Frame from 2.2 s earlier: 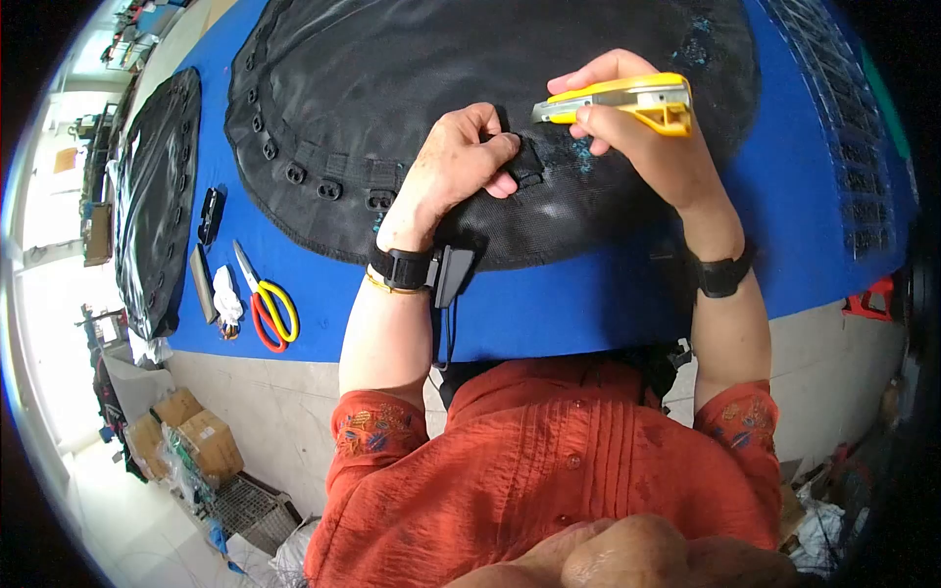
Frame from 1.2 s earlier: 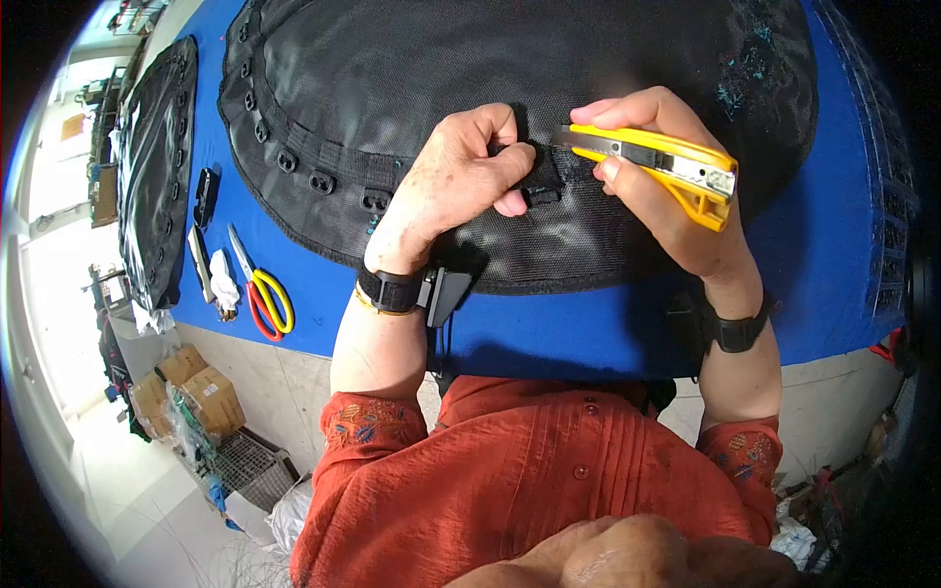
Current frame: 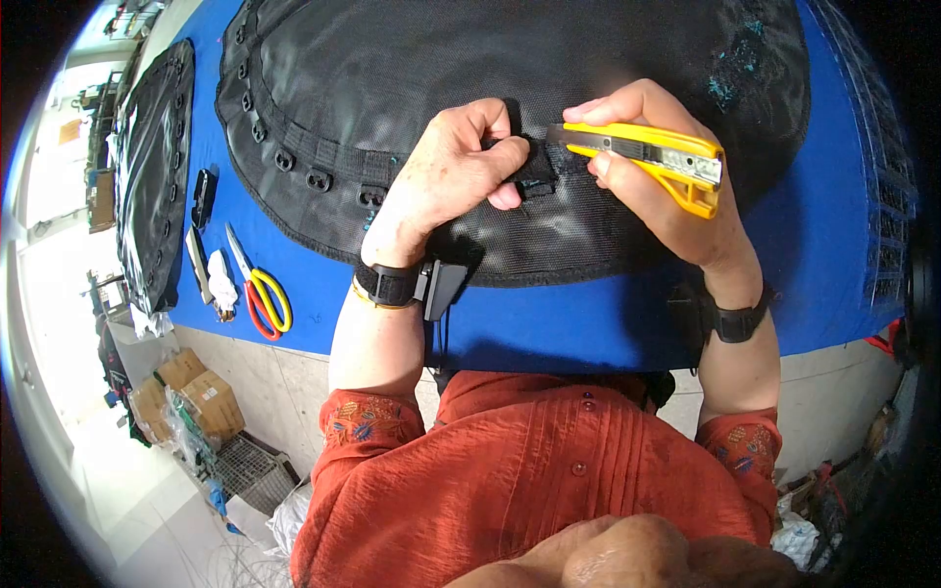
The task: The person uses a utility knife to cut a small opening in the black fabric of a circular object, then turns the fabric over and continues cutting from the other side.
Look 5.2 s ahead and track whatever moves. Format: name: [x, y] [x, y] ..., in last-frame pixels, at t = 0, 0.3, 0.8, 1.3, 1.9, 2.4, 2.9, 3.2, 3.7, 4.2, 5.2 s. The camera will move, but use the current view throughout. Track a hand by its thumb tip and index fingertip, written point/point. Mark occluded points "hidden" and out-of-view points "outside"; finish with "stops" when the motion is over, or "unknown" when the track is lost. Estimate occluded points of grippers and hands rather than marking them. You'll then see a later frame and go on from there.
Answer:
yellow utility knife: [643, 153] [644, 153] [651, 152] [645, 157] [660, 156] [666, 151] [647, 159] [648, 161] [660, 148] [644, 152] [648, 148]
right hand: [609, 157]/[601, 131] [608, 156]/[602, 131] [614, 154]/[604, 128] [609, 164]/[601, 142] [617, 184]/[620, 176] [625, 156]/[618, 141] [607, 167]/[601, 143] [611, 167]/[606, 147] [622, 150]/[609, 124] [605, 160]/[602, 135] [608, 157]/[605, 133]

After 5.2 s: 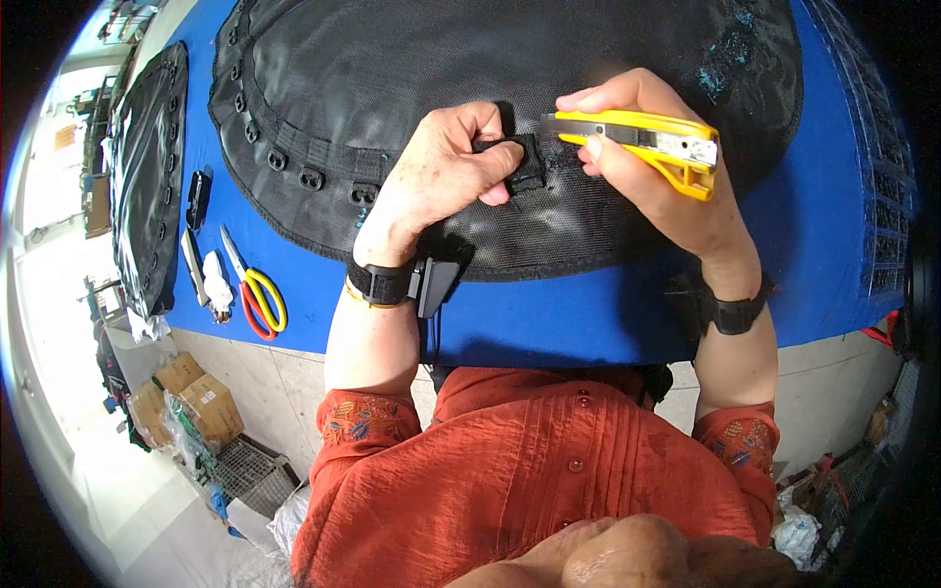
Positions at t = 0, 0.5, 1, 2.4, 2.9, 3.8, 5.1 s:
right hand: [598, 148]/[595, 124] [598, 153]/[595, 133] [607, 149]/[596, 132] [604, 164]/[592, 143] [610, 156]/[589, 141] [605, 154]/[584, 137] [599, 154]/[583, 136]

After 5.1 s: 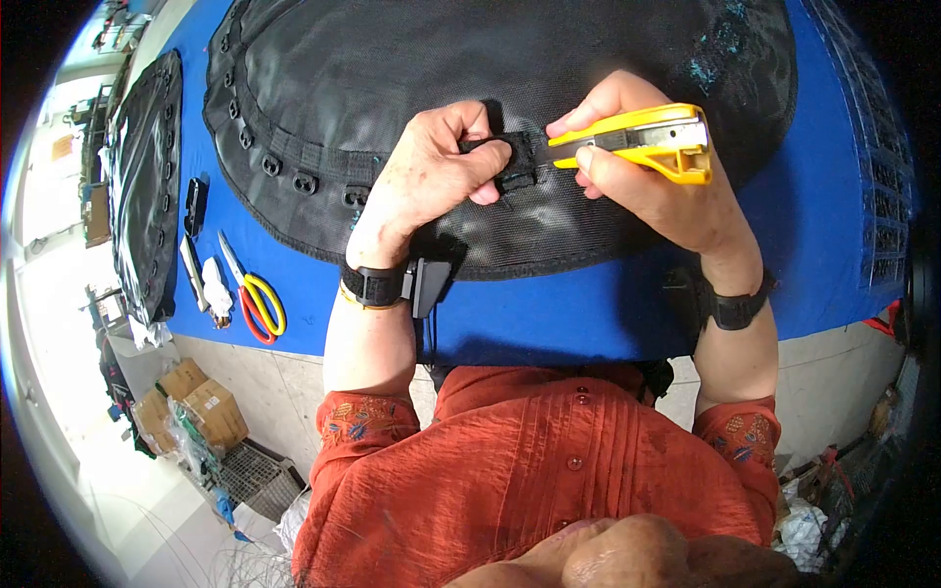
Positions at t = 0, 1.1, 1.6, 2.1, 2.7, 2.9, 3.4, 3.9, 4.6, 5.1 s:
yellow utility knife: [629, 138] [641, 119] [626, 126] [622, 127] [623, 129] [622, 126] [623, 130] [630, 119] stops
left hand: [510, 150]/[477, 160] [518, 143]/[499, 145] [513, 146]/[486, 161] [512, 147]/[483, 161] stops
right hand: [588, 150]/[571, 132] [595, 133]/[595, 114] [582, 130]/[582, 113] [582, 131]/[575, 111] [579, 137]/[574, 125] [580, 127]/[574, 115] [580, 131]/[576, 131] [589, 117]/[583, 114] [586, 120]/[582, 104] [586, 126]/[583, 131]

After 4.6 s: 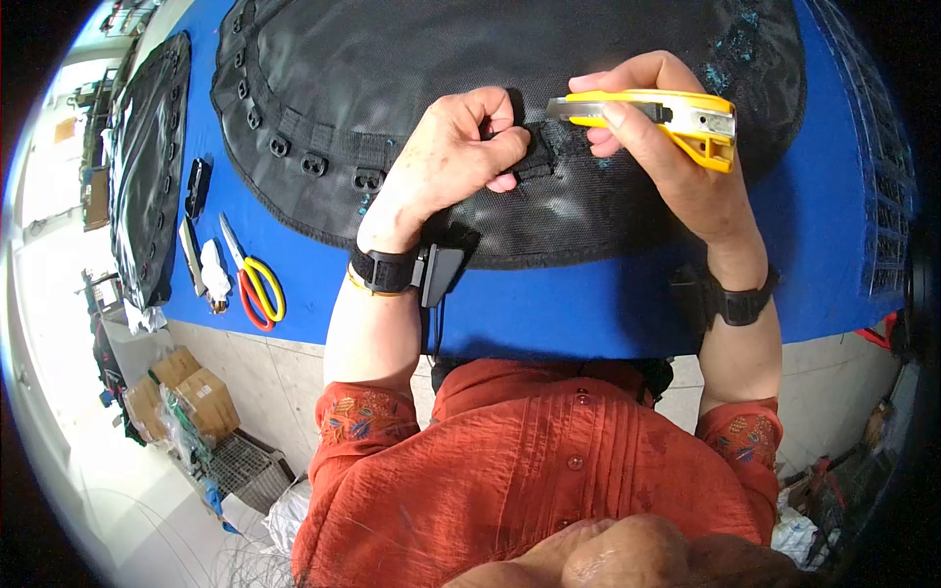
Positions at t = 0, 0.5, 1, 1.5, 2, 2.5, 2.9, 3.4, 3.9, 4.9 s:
right hand: [613, 109]/[608, 94] [611, 115]/[607, 121] [611, 118]/[609, 118] [611, 120]/[612, 121] [627, 105]/[619, 102] [610, 104]/[606, 100] [612, 114]/[595, 112] [610, 119]/[600, 123] [610, 118]/[600, 122] [617, 113]/[611, 109]

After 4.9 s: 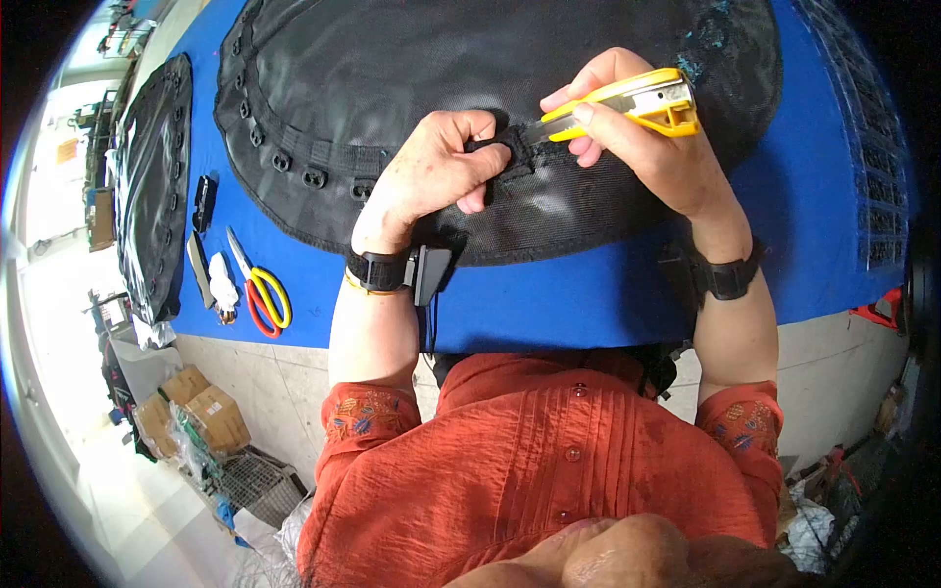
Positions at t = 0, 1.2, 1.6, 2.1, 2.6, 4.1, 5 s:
right hand: [581, 107]/[576, 103] [587, 129]/[585, 126] [577, 108]/[580, 98] [568, 118]/[568, 103] [575, 113]/[580, 108] [576, 115]/[574, 113] [570, 122]/[573, 114]

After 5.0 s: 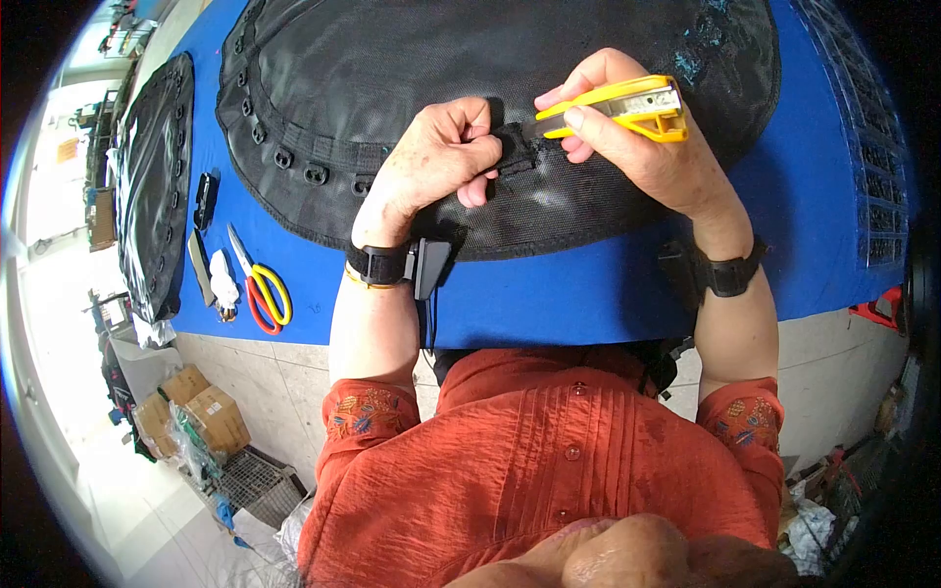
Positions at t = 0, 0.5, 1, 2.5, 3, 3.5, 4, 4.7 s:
yellow utility knife: [610, 107] [623, 113] [631, 101] [598, 115] [603, 114] stops
left hand: [501, 145]/[477, 151] [499, 146]/[478, 150] [508, 146]/[478, 146] [497, 143]/[491, 131] stops
right hand: [569, 117]/[572, 109] [574, 130]/[572, 128] [591, 110]/[585, 109] [562, 118]/[565, 103] [566, 122]/[565, 109] [568, 130]/[573, 116] [583, 122]/[565, 121] [574, 126]/[574, 117]

